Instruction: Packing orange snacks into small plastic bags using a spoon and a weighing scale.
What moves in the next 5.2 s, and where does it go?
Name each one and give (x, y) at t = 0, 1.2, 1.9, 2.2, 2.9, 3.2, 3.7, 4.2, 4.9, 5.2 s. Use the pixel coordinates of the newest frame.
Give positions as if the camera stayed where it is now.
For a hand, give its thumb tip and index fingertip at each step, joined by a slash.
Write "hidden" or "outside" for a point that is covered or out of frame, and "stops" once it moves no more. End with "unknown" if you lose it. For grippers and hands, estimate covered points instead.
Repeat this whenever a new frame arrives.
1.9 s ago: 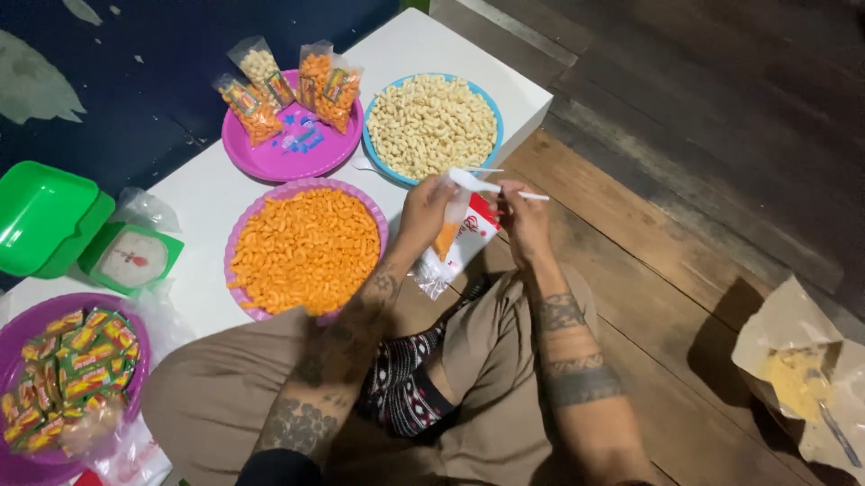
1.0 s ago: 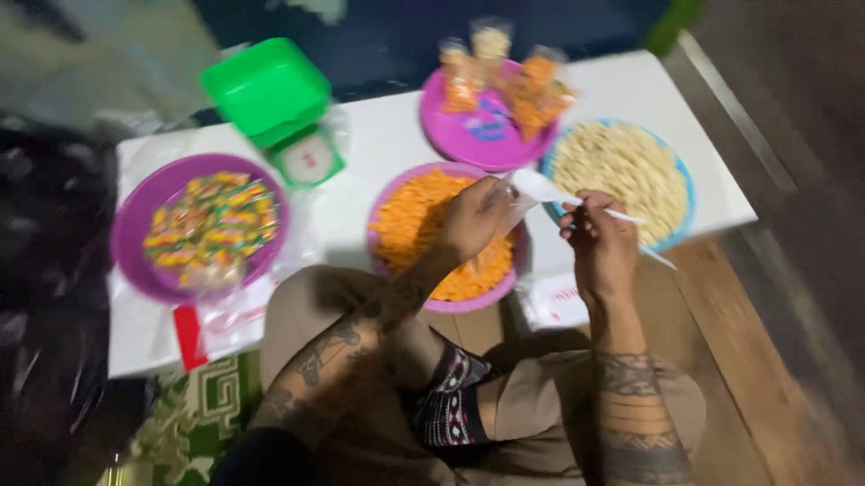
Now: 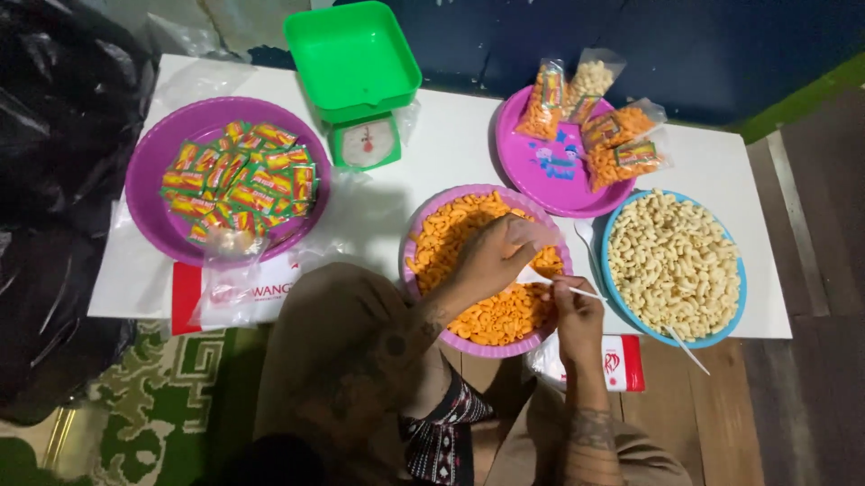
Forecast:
white plastic spoon: (557, 283) (568, 283) (629, 233) (603, 262) (595, 258) (601, 262) (562, 268) (593, 262) (620, 262) (622, 264)
left hand: (533, 241)/(528, 232) (527, 252)/(527, 232) (523, 253)/(519, 220) (525, 252)/(526, 217) (530, 249)/(535, 235) (504, 221)/(508, 219) (523, 224)/(528, 230) (522, 237)/(532, 231) (533, 261)/(544, 244) (524, 257)/(541, 248)
right hand: (559, 283)/(553, 279) (580, 283)/(573, 279) (649, 234)/(642, 232) (625, 262)/(615, 259) (610, 264)/(608, 253) (610, 261)/(604, 257) (573, 264)/(563, 260) (618, 259)/(602, 258) (648, 259)/(630, 256) (649, 260)/(633, 257)

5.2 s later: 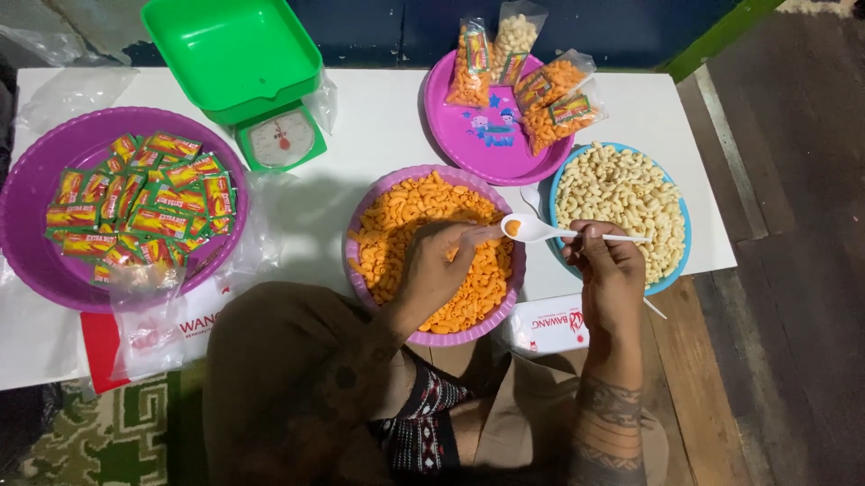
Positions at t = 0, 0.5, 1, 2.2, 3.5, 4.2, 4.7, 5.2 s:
white plastic spoon: (565, 234) (555, 240) (549, 241) (608, 237) (508, 283) (503, 283) (511, 278) (527, 271)
small clear plastic bag partly filled with orange snacks: (477, 239) (477, 239) (480, 238) (546, 165) (507, 172) (510, 171) (507, 169) (493, 184)
left hand: (466, 243)/(482, 231) (469, 245)/(472, 205) (479, 251)/(478, 208) (534, 166)/(539, 147) (500, 164)/(504, 143) (495, 169)/(504, 143) (492, 166)/(505, 142) (490, 178)/(502, 163)
right hand: (590, 226)/(574, 224) (577, 230)/(561, 233) (572, 230)/(559, 236) (654, 240)/(626, 239) (527, 284)/(517, 291) (516, 284)/(511, 278) (525, 283)/(520, 276) (535, 272)/(532, 268)

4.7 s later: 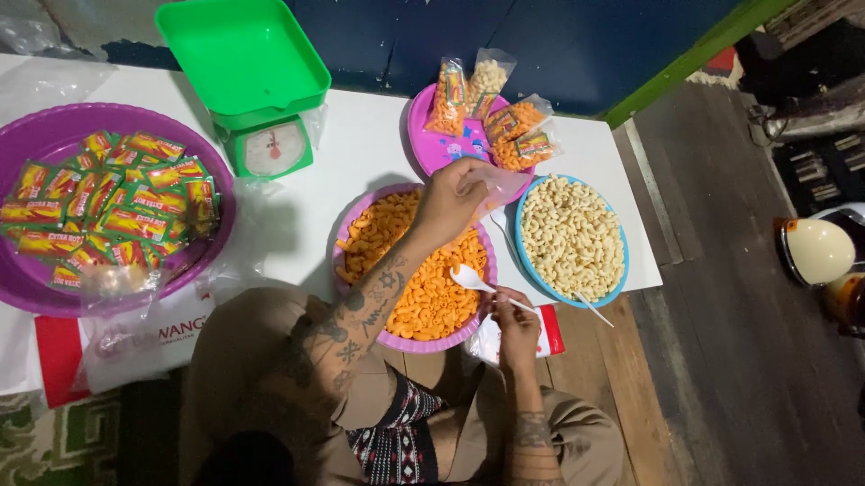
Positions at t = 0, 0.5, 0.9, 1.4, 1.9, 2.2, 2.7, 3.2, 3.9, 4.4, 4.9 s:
white plastic spoon: (489, 290) (504, 284) (490, 288) (557, 261) (540, 246) (528, 247) (552, 257) (484, 273) (526, 269) (525, 270) (518, 261)
small clear plastic bag partly filled with orange snacks: (495, 190) (482, 203) (474, 210) (478, 222) (474, 232) (479, 239) (469, 244) (461, 201) (468, 223) (475, 233) (479, 236)
left hand: (482, 188)/(494, 168) (480, 198)/(490, 185) (480, 202)/(492, 191) (471, 212)/(485, 198) (468, 216)/(492, 208) (477, 234)/(508, 229) (473, 217)/(492, 218) (461, 180)/(471, 184) (465, 207)/(480, 201) (467, 222)/(486, 217) (460, 222)/(491, 221)
right hand: (502, 294)/(497, 289) (512, 285)/(508, 281) (502, 293)/(497, 286) (574, 267)/(569, 261) (553, 242)/(547, 240) (546, 241)/(537, 244) (577, 258)/(564, 260) (493, 274)/(488, 268) (542, 270)/(537, 268) (543, 271)/(537, 267) (540, 260)/(527, 263)

